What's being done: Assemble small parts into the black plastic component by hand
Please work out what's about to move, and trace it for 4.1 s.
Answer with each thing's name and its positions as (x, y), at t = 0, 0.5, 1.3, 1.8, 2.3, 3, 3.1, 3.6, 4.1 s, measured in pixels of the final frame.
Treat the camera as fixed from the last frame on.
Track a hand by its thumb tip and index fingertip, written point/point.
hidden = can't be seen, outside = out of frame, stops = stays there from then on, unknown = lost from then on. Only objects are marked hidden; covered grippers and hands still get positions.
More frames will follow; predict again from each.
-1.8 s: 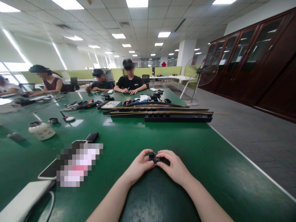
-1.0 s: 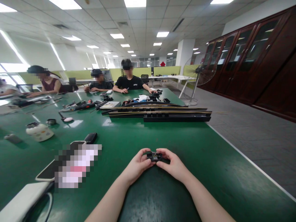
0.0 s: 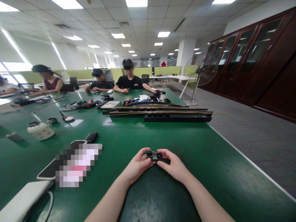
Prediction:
right hand: (159, 163)/(157, 152) (159, 162)/(157, 152) (159, 163)/(157, 152) (159, 163)/(156, 152) (159, 163)/(156, 152) (159, 163)/(156, 152) (158, 164)/(156, 152) (157, 162)/(155, 154) (157, 163)/(155, 158)

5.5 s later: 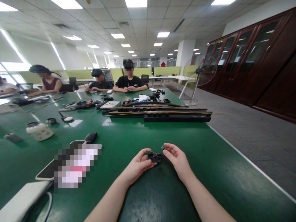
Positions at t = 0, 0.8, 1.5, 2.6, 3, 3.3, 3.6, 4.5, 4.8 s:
small gray-green circuit piece: (163, 148) (170, 143) (172, 144) (173, 142) (165, 145) (156, 155) (155, 155) (155, 155) (152, 160)
left hand: (153, 161)/(152, 151) (153, 161)/(150, 151) (152, 161)/(150, 150) (153, 161)/(151, 151) (152, 161)/(151, 150) (152, 160)/(151, 151) (153, 161)/(152, 152) (146, 150)/(150, 150) (140, 148)/(155, 153)
right hand: (163, 150)/(164, 145) (171, 145)/(171, 142) (174, 144)/(174, 143) (173, 143)/(173, 143) (167, 148)/(167, 143) (158, 159)/(156, 154) (158, 163)/(154, 158) (157, 163)/(156, 152) (156, 166)/(152, 153)

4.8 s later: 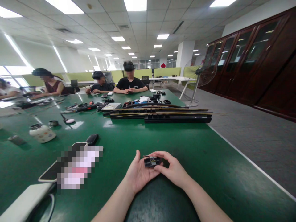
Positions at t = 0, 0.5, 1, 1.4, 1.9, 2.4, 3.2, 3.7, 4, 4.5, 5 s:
small gray-green circuit piece: (153, 162) (152, 163) (151, 162) (151, 163) hidden hidden hidden (156, 157) (160, 153) (165, 149) (170, 147)
left hand: (141, 150)/(156, 154) (144, 152)/(154, 153) (144, 150)/(154, 150) (145, 152)/(155, 153) (145, 150)/(155, 152) (145, 151)/(154, 153) (147, 153)/(155, 155) (147, 153)/(154, 155) (146, 151)/(155, 155) stops
right hand: (157, 168)/(153, 154) (157, 170)/(153, 156) (156, 169)/(152, 158) (156, 172)/(150, 161) (156, 171)/(149, 162) (156, 171)/(150, 165) (155, 168)/(151, 164) (158, 160)/(157, 154) (160, 155)/(160, 150) (169, 149)/(167, 145) (172, 147)/(170, 145)

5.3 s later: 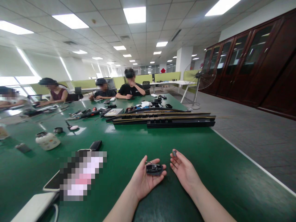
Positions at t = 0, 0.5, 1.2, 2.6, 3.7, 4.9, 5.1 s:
small gray-green circuit piece: (174, 152) (174, 152) hidden (152, 166) (153, 166) (155, 167) (156, 168)
right hand: (176, 153)/(174, 151) (176, 153)/(174, 151) (158, 177)/(153, 171) (160, 175)/(156, 162) (160, 175)/(157, 162) (161, 174)/(157, 165) (161, 176)/(157, 168)

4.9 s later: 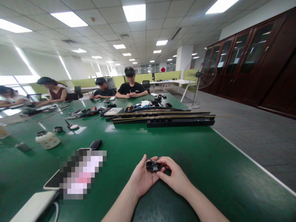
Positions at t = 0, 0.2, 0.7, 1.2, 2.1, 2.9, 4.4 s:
small gray-green circuit piece: (155, 165) (156, 166) (156, 167) (160, 163) (167, 154) (173, 151) hidden
right hand: (160, 173)/(156, 163) (160, 175)/(157, 167) (159, 174)/(157, 170) (160, 166)/(160, 161) (169, 155)/(169, 152) (174, 151)/(173, 150) (159, 174)/(153, 168)

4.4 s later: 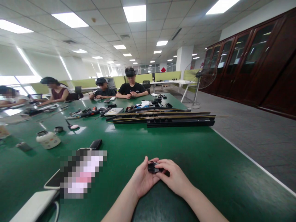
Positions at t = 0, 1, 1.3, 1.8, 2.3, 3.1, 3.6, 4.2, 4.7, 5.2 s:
left hand: (149, 156)/(157, 160) (155, 162)/(158, 160) (156, 163)/(158, 160) (156, 163)/(158, 160) (155, 163)/(158, 160) (155, 163)/(158, 160) (150, 157)/(159, 161) stops
right hand: (159, 175)/(153, 168) (160, 175)/(154, 168) (160, 175)/(154, 168) (161, 174)/(154, 162) (161, 175)/(156, 164) (160, 175)/(156, 169) stops

